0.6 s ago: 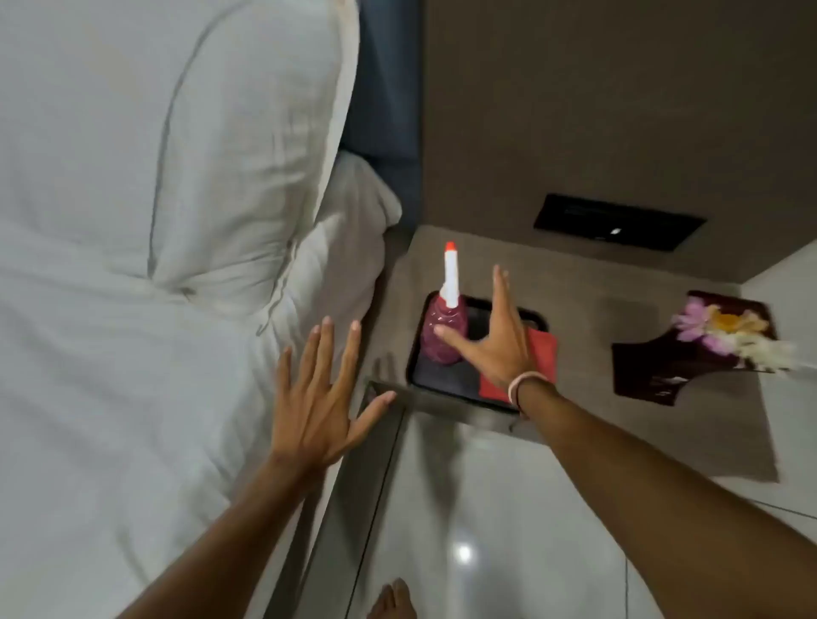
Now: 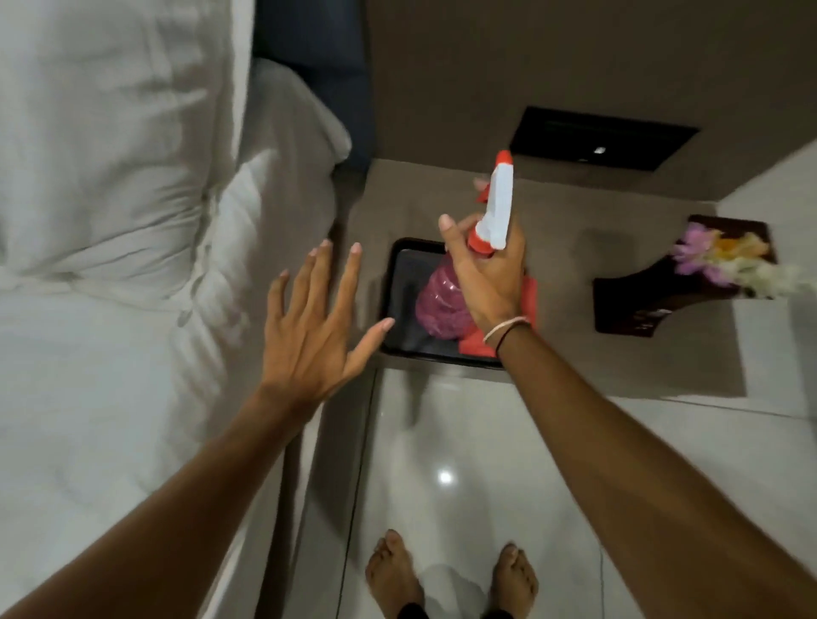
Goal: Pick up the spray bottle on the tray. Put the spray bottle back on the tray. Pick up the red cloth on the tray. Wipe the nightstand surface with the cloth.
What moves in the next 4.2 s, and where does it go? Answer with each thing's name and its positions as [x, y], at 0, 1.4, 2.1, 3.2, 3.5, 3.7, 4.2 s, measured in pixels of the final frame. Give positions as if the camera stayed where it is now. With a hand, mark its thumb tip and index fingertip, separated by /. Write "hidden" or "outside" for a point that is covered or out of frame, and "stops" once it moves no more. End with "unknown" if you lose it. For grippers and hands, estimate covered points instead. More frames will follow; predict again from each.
pink spray bottle with white nozzle: [462, 271] [562, 389] [436, 269] [451, 260] stops
folded red cloth: [521, 313] [521, 313] [521, 313] [514, 318] [562, 361] [637, 425] [701, 436]
left hand: [384, 317]/[347, 251] [437, 405]/[399, 340] [382, 387]/[348, 329] [433, 389]/[403, 327] [470, 407]/[442, 352] [583, 372]/[556, 307] [764, 324]/[812, 256]
right hand: [448, 219]/[470, 204] [550, 335]/[572, 320] [415, 230]/[461, 204] [513, 323]/[528, 331] [561, 378]/[557, 355] [633, 435]/[625, 408] [687, 442]/[690, 422]

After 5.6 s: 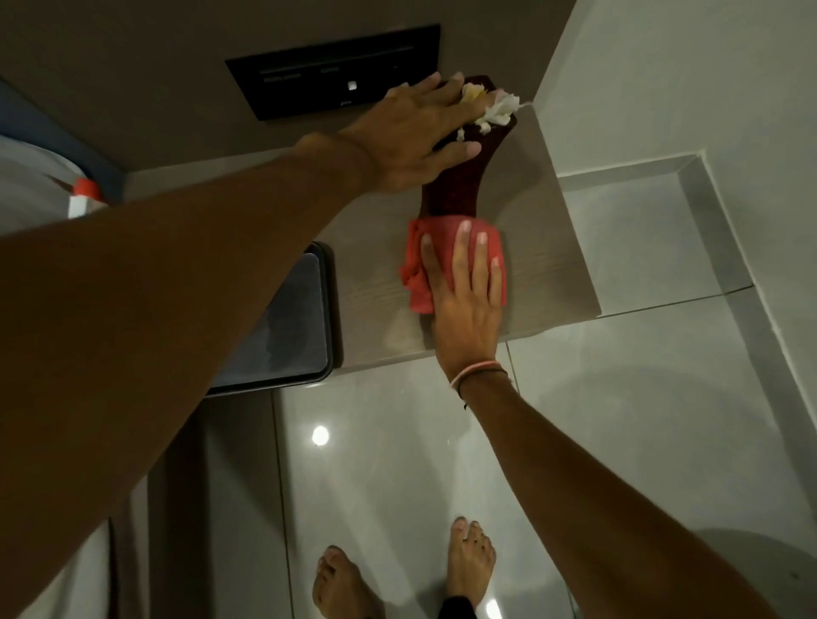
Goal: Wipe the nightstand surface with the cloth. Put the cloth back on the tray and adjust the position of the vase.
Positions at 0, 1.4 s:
folded red cloth: [453, 263] [286, 310]
left hand: [470, 148]/[483, 93] [275, 329]/[274, 307]
right hand: [429, 295]/[434, 240] [326, 308]/[327, 296]

